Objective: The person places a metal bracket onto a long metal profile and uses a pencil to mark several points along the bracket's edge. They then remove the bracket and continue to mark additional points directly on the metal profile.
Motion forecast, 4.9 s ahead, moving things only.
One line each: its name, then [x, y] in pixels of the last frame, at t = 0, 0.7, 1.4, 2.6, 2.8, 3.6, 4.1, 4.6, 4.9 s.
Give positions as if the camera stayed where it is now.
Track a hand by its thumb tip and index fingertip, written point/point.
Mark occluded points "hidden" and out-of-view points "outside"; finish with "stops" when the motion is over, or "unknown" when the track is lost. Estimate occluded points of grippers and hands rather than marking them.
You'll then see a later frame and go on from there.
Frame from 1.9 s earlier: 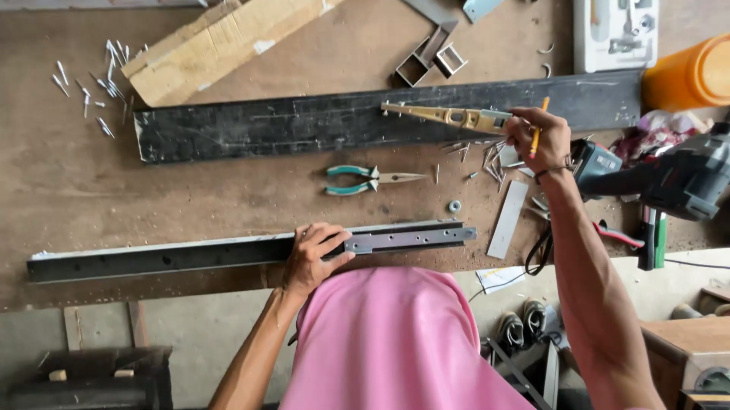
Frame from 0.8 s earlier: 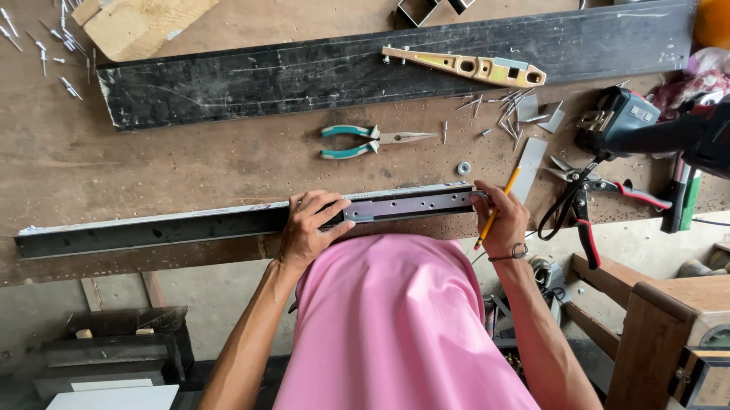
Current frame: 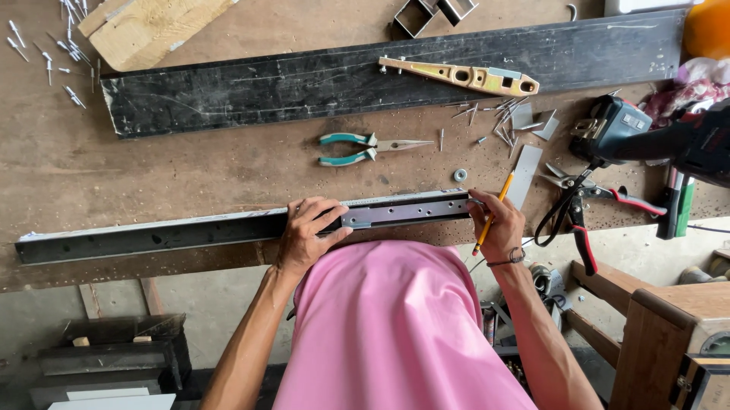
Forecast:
silver metal bracket with holes: [408, 211] [408, 211] [408, 211] [413, 208] [410, 212] [405, 203] [389, 206] [412, 210] [409, 210]
yellow pencil: [493, 214] [494, 212] [494, 211] [492, 212] [492, 213] [465, 233] [444, 250] [443, 250] [414, 252]
left hand: [351, 228]/[347, 210] [352, 229]/[348, 210] [352, 229]/[348, 209] [386, 216]/[383, 199] [379, 215]/[380, 199] [383, 212]/[388, 202] [346, 214]/[351, 204] [371, 215]/[374, 203] [368, 213]/[373, 205]

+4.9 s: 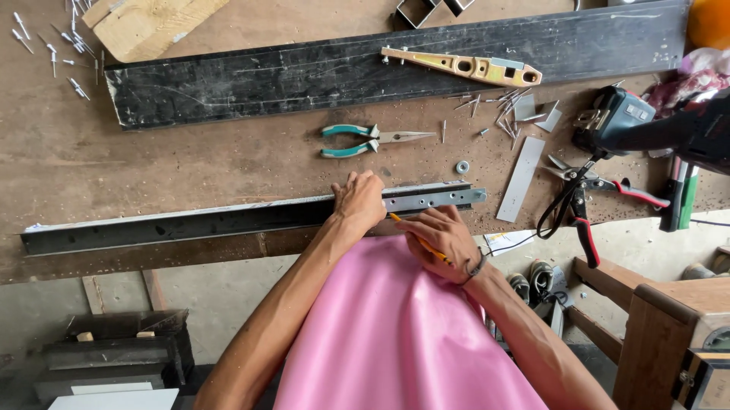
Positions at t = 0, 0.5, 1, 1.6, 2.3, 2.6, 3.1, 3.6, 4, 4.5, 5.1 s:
silver metal bracket with holes: [416, 202] [415, 201] [416, 201] [413, 202] [395, 204] [415, 201] [416, 201] [415, 200] [397, 202] [416, 201] [417, 200]
yellow pencil: [422, 240] [428, 239] [452, 236] [477, 215] [416, 189] [478, 185] [528, 192] [499, 193] [426, 192] [495, 222] [483, 220]
right hand: [409, 233]/[397, 224] [414, 232]/[403, 226] [440, 231]/[427, 225] [454, 209]/[445, 202] [402, 192]/[396, 191] [454, 189]/[447, 188] [504, 191]/[495, 188] [479, 192]/[468, 189] [414, 194]/[408, 194] [473, 216]/[464, 209] [460, 211]/[450, 206]

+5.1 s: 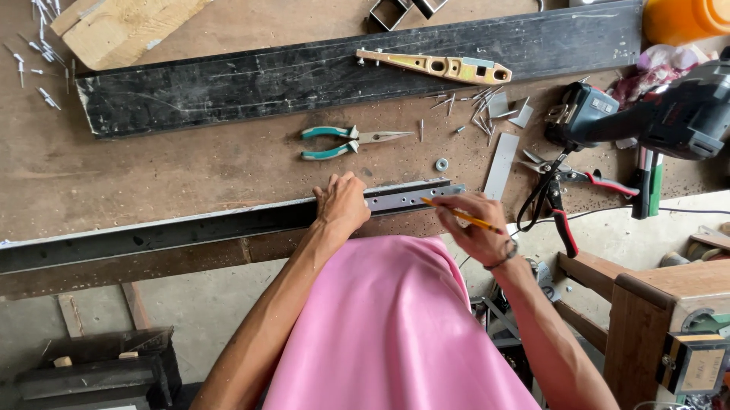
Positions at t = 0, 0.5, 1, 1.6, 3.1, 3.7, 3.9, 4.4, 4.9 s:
silver metal bracket with holes: [398, 200] [394, 201] [394, 202] [397, 202] [403, 171] [331, 153] [323, 156] stops
yellow pencil: [462, 215] [429, 215] [424, 217] [506, 198] [517, 163] [442, 196] [411, 222] [370, 215] [360, 213]
left hand: [358, 207]/[363, 199] [360, 207]/[362, 200] [361, 208]/[363, 200] [332, 204]/[330, 179] [342, 202]/[338, 174] [285, 186]/[278, 164] [317, 226]/[303, 189] [321, 227]/[306, 195] [319, 225]/[304, 196]
right hand: [440, 208]/[430, 203] [411, 211]/[407, 208] [411, 214]/[407, 211] [478, 193]/[487, 171] [473, 157]/[483, 134] [424, 180]/[417, 166] [378, 213]/[377, 199] [345, 214]/[341, 207] [335, 212]/[330, 206]

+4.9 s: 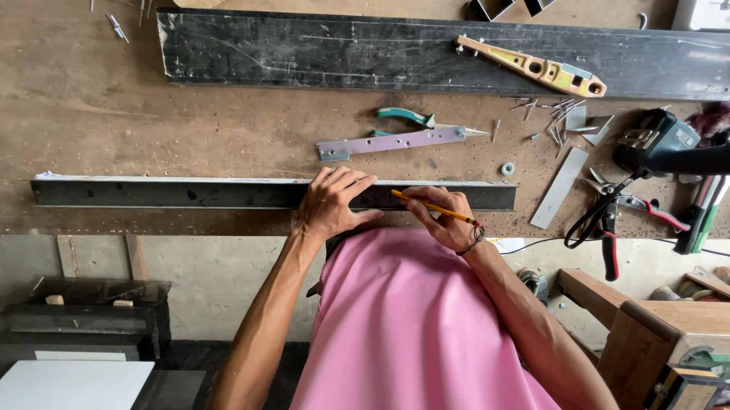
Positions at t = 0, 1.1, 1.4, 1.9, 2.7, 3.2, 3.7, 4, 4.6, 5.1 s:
long narrow black metal profile: [275, 194] [275, 194] [275, 194] [275, 194] [275, 194] [275, 194] [275, 194] [275, 194] [318, 222] [331, 217]
yellow pencil: [435, 207] [473, 183] [465, 191] [464, 203] [432, 201] [441, 201] [429, 199] [516, 212] [473, 294] [463, 268]
left hand: [385, 212]/[375, 180] [336, 168]/[327, 157] [336, 166]/[326, 155] [336, 166]/[325, 154] [334, 167]/[323, 157] [334, 168]/[322, 157] [334, 167]/[325, 155] [335, 174]/[326, 158] [363, 238]/[375, 203] [381, 225]/[387, 193]
right hand: [409, 203]/[403, 195] [440, 194]/[431, 191] [434, 200]/[426, 196] [432, 204]/[424, 199] [403, 203]/[397, 200] [411, 204]/[405, 201] [400, 201]/[392, 199] [464, 211]/[457, 209] [452, 260]/[457, 249] [454, 235]/[457, 225]

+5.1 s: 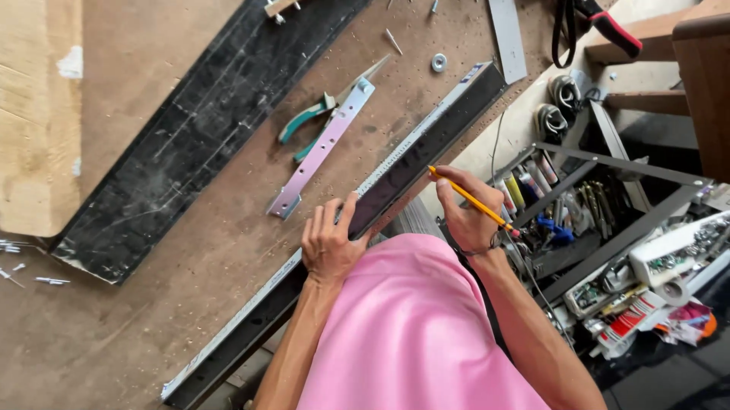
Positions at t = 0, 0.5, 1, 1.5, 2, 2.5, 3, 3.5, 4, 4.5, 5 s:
long narrow black metal profile: [340, 231] [345, 224] [356, 215] stops
yellow pencil: [473, 202] [484, 185] [486, 191] [489, 187] [486, 203] [481, 200] [476, 198] [476, 193] [469, 202] [458, 211] [457, 208]
right hand: [441, 179]/[434, 169] [450, 164]/[443, 156] [453, 171]/[448, 161] [452, 170]/[445, 161] [452, 182]/[447, 175] [448, 178]/[444, 172] [451, 178]/[446, 173] [452, 176]/[446, 169] [443, 184]/[436, 178] [433, 193]/[427, 186] [431, 194]/[424, 187]

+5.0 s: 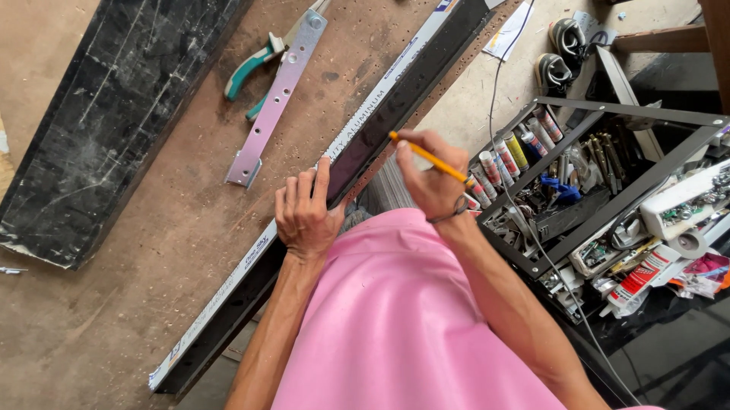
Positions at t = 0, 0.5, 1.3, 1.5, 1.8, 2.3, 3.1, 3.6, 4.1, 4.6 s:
long narrow black metal profile: [331, 177] [330, 175] [330, 180] [326, 187] [309, 199] [292, 229] [311, 200] [307, 213] [274, 243] [265, 256]
yellow pencil: [433, 159] [444, 145] [441, 151] [429, 177] [509, 169] [505, 27] outside [455, 30] [398, 90] [414, 109]
left hand: [359, 183]/[325, 159] [358, 183]/[323, 159] [356, 182]/[323, 160] [351, 182]/[323, 157] [342, 184]/[320, 155] [357, 188]/[342, 173] [459, 76]/[464, 26] [278, 207]/[261, 206] [260, 184]/[281, 208] [259, 186]/[282, 205]
right hand: [403, 146]/[393, 137] [412, 132]/[403, 123] [408, 135]/[399, 126] [395, 159]/[386, 151] [470, 138]/[462, 129] [461, 21]/outside outside [436, 67]/[411, 35] [366, 101]/[321, 106] [381, 134]/[373, 133]

